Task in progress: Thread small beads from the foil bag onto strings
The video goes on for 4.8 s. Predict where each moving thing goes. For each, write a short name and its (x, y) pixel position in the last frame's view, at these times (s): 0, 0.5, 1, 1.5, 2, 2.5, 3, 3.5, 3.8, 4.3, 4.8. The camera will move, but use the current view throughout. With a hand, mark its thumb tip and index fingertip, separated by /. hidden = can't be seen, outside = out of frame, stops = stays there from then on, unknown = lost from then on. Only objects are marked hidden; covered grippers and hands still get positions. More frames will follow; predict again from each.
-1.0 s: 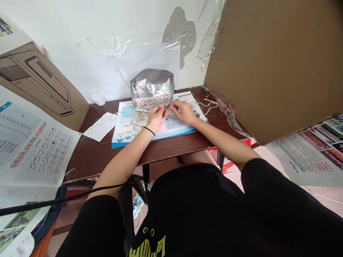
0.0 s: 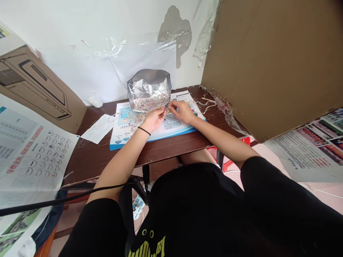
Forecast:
thin string with small beads: (167, 110) (168, 110) (168, 110) (168, 109) (168, 109) (167, 110) (165, 111) (162, 114) (162, 115) (164, 114) (165, 113)
left hand: (164, 109)/(164, 107) (167, 110)/(167, 107) (168, 109)/(167, 108) (168, 108)/(167, 108) (168, 108)/(167, 108) (169, 107)/(167, 110) (155, 102)/(156, 105) (135, 100)/(136, 102) (129, 101)/(130, 102) (153, 100)/(152, 104) (167, 110)/(165, 116)
right hand: (170, 107)/(169, 110) (171, 107)/(170, 109) (170, 107)/(170, 110) (171, 107)/(170, 109) (170, 107)/(170, 109) (169, 109)/(166, 109) (175, 106)/(173, 106) (181, 103)/(178, 105) (183, 102)/(180, 104) (182, 99)/(178, 95) (167, 113)/(165, 113)

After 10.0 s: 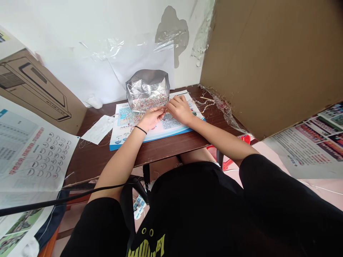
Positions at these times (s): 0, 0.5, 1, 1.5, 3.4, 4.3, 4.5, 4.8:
thin string with small beads: (165, 110) (165, 110) (165, 110) (165, 109) (159, 116) (165, 112) (164, 114) (164, 115)
left hand: (164, 111)/(165, 108) (164, 111)/(165, 108) (164, 111)/(166, 109) (164, 110)/(166, 110) (134, 95)/(132, 93) (162, 114)/(164, 110) (148, 109)/(151, 106) (144, 111)/(146, 111)
right hand: (166, 106)/(166, 110) (167, 105)/(165, 109) (166, 106)/(166, 111) (166, 107)/(165, 110) (184, 102)/(182, 102) (165, 112)/(166, 114) stops

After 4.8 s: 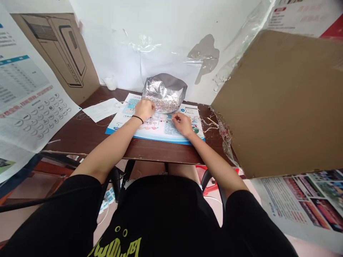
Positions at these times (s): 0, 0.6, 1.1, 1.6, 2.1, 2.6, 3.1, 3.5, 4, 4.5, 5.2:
left hand: (152, 109)/(154, 110) (153, 107)/(154, 110) (173, 117)/(174, 115) (171, 116)/(173, 114) (171, 116)/(173, 113) (170, 117)/(173, 114) (171, 116)/(173, 114) (171, 115)/(173, 115) (173, 115)/(174, 115) (173, 116)/(174, 116) (168, 110)/(169, 113)
right hand: (173, 118)/(173, 120) (173, 118)/(173, 120) (177, 113)/(176, 115) (177, 113)/(175, 115) (176, 113)/(174, 116) (176, 113)/(174, 116) (176, 113)/(174, 116) (175, 113)/(174, 117) (175, 113)/(173, 116) (174, 113)/(172, 116) (177, 114)/(174, 114)

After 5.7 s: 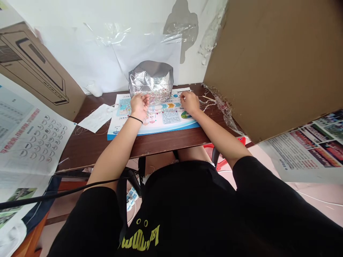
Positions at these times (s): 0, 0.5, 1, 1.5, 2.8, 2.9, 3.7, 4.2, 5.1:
left hand: (140, 93)/(141, 95) (144, 91)/(144, 97) (163, 108)/(165, 109) (165, 105)/(165, 109) (144, 103)/(148, 105) (144, 102)/(148, 105) (159, 99)/(160, 100) (164, 104)/(165, 103) (161, 104)/(162, 102)
right hand: (183, 98)/(180, 99) (185, 98)/(181, 98) (163, 108)/(161, 103) (168, 105)/(167, 107) (168, 110)/(166, 111) (168, 110)/(166, 111) (168, 108)/(166, 110) (170, 103)/(167, 104) (168, 104)/(167, 106)

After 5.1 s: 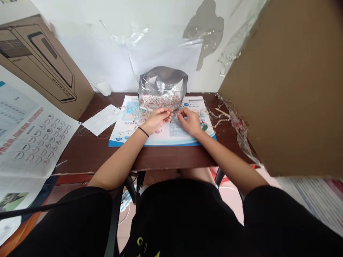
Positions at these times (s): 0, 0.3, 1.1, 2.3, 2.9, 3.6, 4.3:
thin string with small beads: (175, 114) (173, 114) (176, 115) (177, 116) (175, 117) (168, 119) (179, 117)
left hand: (171, 115)/(172, 113) (170, 114)/(170, 113) (173, 115)/(174, 113) (175, 114)/(175, 113) (177, 112)/(175, 116) (143, 94)/(148, 98) (174, 109)/(170, 114)
right hand: (178, 116)/(177, 118) (176, 115)/(176, 117) (177, 113)/(177, 115) (177, 114)/(176, 117) (174, 116)/(174, 113) (186, 115)/(183, 115) (189, 107)/(186, 109)

